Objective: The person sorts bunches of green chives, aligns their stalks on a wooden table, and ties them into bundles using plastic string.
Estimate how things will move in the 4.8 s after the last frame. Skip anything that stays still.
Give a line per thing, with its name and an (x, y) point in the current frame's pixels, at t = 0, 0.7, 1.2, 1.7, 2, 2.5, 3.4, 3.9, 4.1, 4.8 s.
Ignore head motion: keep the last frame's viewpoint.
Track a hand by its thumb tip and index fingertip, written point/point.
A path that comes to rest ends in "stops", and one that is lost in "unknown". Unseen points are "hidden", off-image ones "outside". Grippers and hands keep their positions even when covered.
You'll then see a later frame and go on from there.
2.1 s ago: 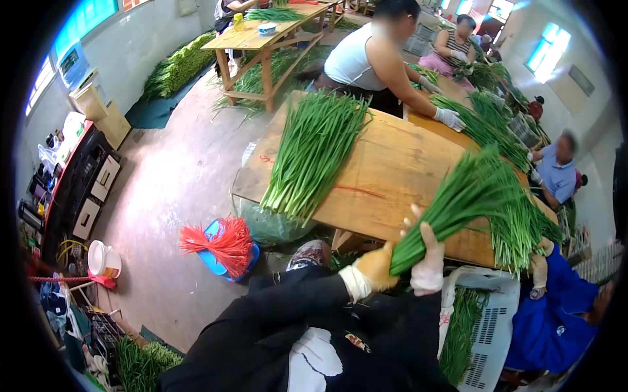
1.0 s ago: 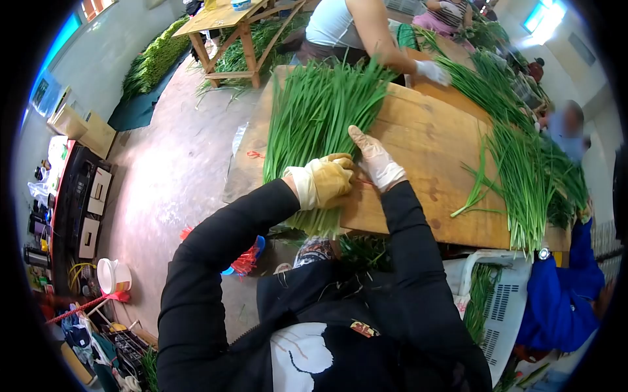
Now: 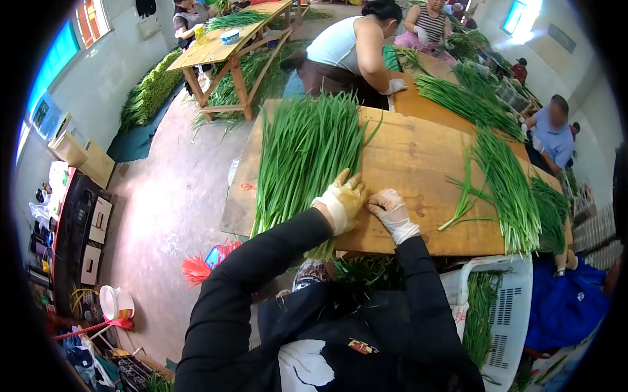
bunch of green chives: hidden hidden hidden hidden hidden (497, 192) (472, 191) (449, 201) (442, 209) (436, 213)
large loose pile of green chives: (506, 189) (506, 189) (506, 189) (507, 191) (507, 195) (508, 202) stops
left hand: (357, 224)/(367, 188) (358, 221)/(358, 183) (379, 224)/(385, 187) (451, 222)/(459, 191) (475, 212)/(472, 205) (489, 210)/(488, 215) (454, 221)/(455, 222) (438, 243)/(448, 244) (430, 243)/(441, 246) (424, 250)/(439, 251)
right hand: (369, 206)/(371, 206) (371, 208)/(372, 205) (450, 218)/(464, 197) (520, 218)/(543, 206) (514, 218)/(524, 202) (507, 229)/(501, 232) (487, 231)/(478, 229) (476, 226)/(460, 240) (446, 238)/(442, 245) (451, 255)/(444, 261)

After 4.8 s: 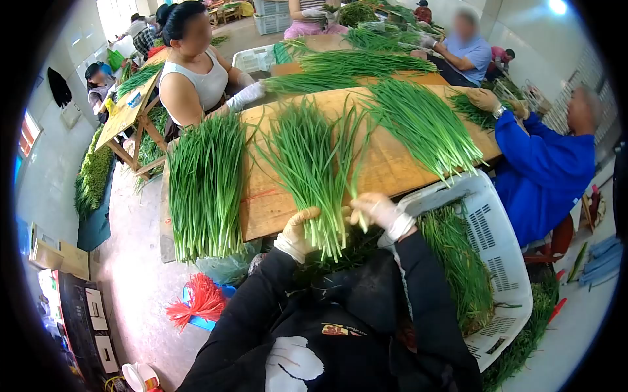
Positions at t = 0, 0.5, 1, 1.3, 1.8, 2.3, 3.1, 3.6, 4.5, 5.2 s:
bunch of green chives: (314, 171) (313, 174) (314, 174) (316, 173) (316, 170) (316, 173) (314, 177) (315, 176) (312, 176) (338, 146)
left hand: (314, 210)/(338, 205) (319, 212)/(334, 211) (326, 213)/(340, 211) (325, 214)/(336, 214) (326, 207)/(339, 206) (330, 214)/(344, 215) (323, 223)/(342, 220) (324, 215)/(341, 211) (323, 217)/(339, 212) (342, 224)/(348, 190)
right hand: (352, 203)/(352, 213) (344, 205)/(345, 219) (348, 201)/(349, 220) (338, 196)/(343, 212) (335, 194)/(346, 206) (341, 197)/(343, 206) (339, 201)/(344, 214) (351, 197)/(348, 202) (346, 278)/(351, 270) (326, 219)/(323, 198)

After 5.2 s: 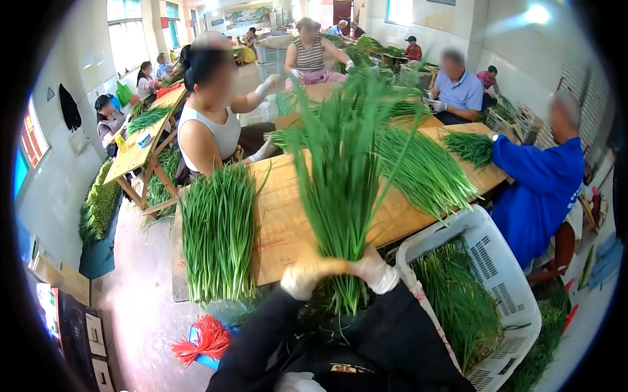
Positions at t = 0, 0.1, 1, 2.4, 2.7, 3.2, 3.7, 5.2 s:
bunch of green chives: (341, 201) (337, 159) (283, 138) (335, 224) (333, 229) stops
left hand: (348, 268)/(351, 239) (355, 225)/(357, 200) (309, 154)/(306, 142) (312, 204)/(303, 198) (297, 273)/(306, 277) (342, 267)/(351, 266) (345, 263)/(358, 258) (341, 269)/(358, 266)
right hand: (333, 265)/(329, 247) (328, 244)/(328, 221) (364, 201)/(358, 169) (343, 261)/(327, 263) (352, 259)/(333, 263) (349, 270)/(342, 264) (358, 290)/(369, 288) (375, 265)/(381, 262)

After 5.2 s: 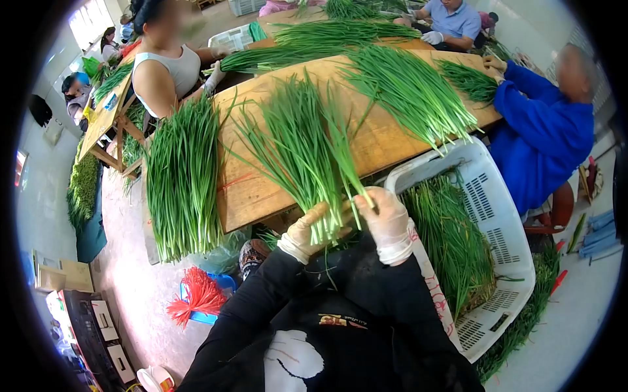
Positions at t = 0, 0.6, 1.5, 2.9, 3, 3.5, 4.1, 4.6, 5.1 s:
left hand: (316, 206)/(338, 201) (321, 203)/(334, 198) (318, 197)/(337, 189) (309, 190)/(344, 189) (303, 188)/(343, 187) (299, 189)/(339, 190) (331, 207)/(344, 203) (306, 192)/(340, 197) (312, 195)/(339, 199)
right hand: (357, 201)/(366, 196) (350, 195)/(357, 200) (395, 279)/(392, 264) (346, 222)/(350, 231) (350, 219)/(359, 232) (346, 206)/(349, 215) (333, 196)/(349, 200) (319, 203)/(341, 203) (338, 199)/(338, 210)

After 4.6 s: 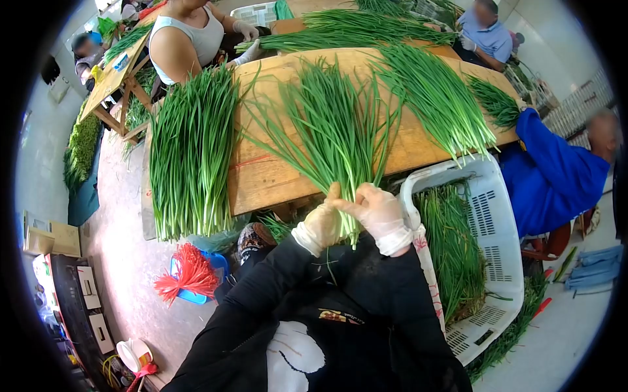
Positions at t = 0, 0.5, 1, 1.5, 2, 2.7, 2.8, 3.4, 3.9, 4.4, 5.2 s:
bunch of green chives: (334, 149) (332, 149) (333, 153) (339, 153) (341, 149) (338, 149) (337, 150) (359, 149) (371, 41) (313, 29) (328, 25)
left hand: (328, 184)/(362, 195) (336, 189)/(362, 196) (341, 199)/(360, 193) (354, 205)/(363, 203) (353, 211)/(362, 196) (356, 215)/(365, 205) (355, 215)/(362, 205) (356, 248)/(364, 200) (383, 107)/(375, 57) (356, 77)/(348, 59) (361, 72)/(361, 47)
right hand: (343, 198)/(364, 201) (361, 196)/(359, 208) (396, 226)/(387, 229) (360, 223)/(356, 227) (368, 270)/(361, 275) (350, 236)/(352, 247) (349, 249)/(351, 251) (342, 222)/(324, 190) (336, 109)/(342, 77) (335, 156)/(345, 108) (318, 134)/(320, 118)

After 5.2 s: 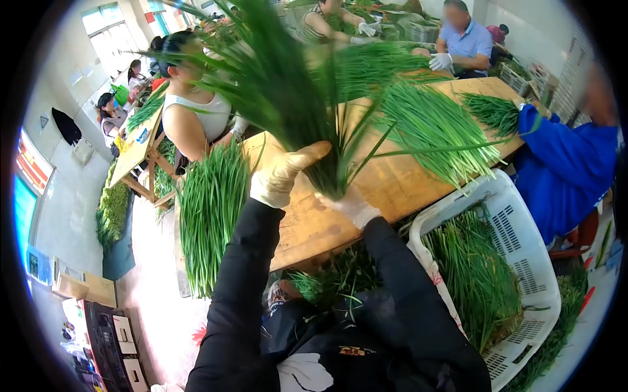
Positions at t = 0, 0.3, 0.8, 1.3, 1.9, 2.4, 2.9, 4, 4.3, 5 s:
bunch of green chives: (299, 103) (322, 112) (345, 196) (334, 222) (350, 239) (365, 220) (350, 223) (357, 233) (355, 232) (365, 226)
left hand: (322, 151)/(322, 124) (327, 103)/(308, 78) (309, 230)/(319, 239) (359, 273)/(365, 256) (340, 208)/(349, 202) (310, 241)/(332, 244) (351, 269)/(353, 261) (340, 228)/(336, 237) (339, 234)/(335, 244) (304, 240)/(300, 243)
right hand: (319, 197)/(319, 182) (327, 209)/(327, 200) (350, 248)/(339, 248) (366, 287)/(341, 300) (378, 312)/(348, 301) (379, 277)/(349, 268) (366, 292)/(345, 281) (368, 306)/(346, 292) (368, 306)/(348, 292) (386, 301)/(360, 287)

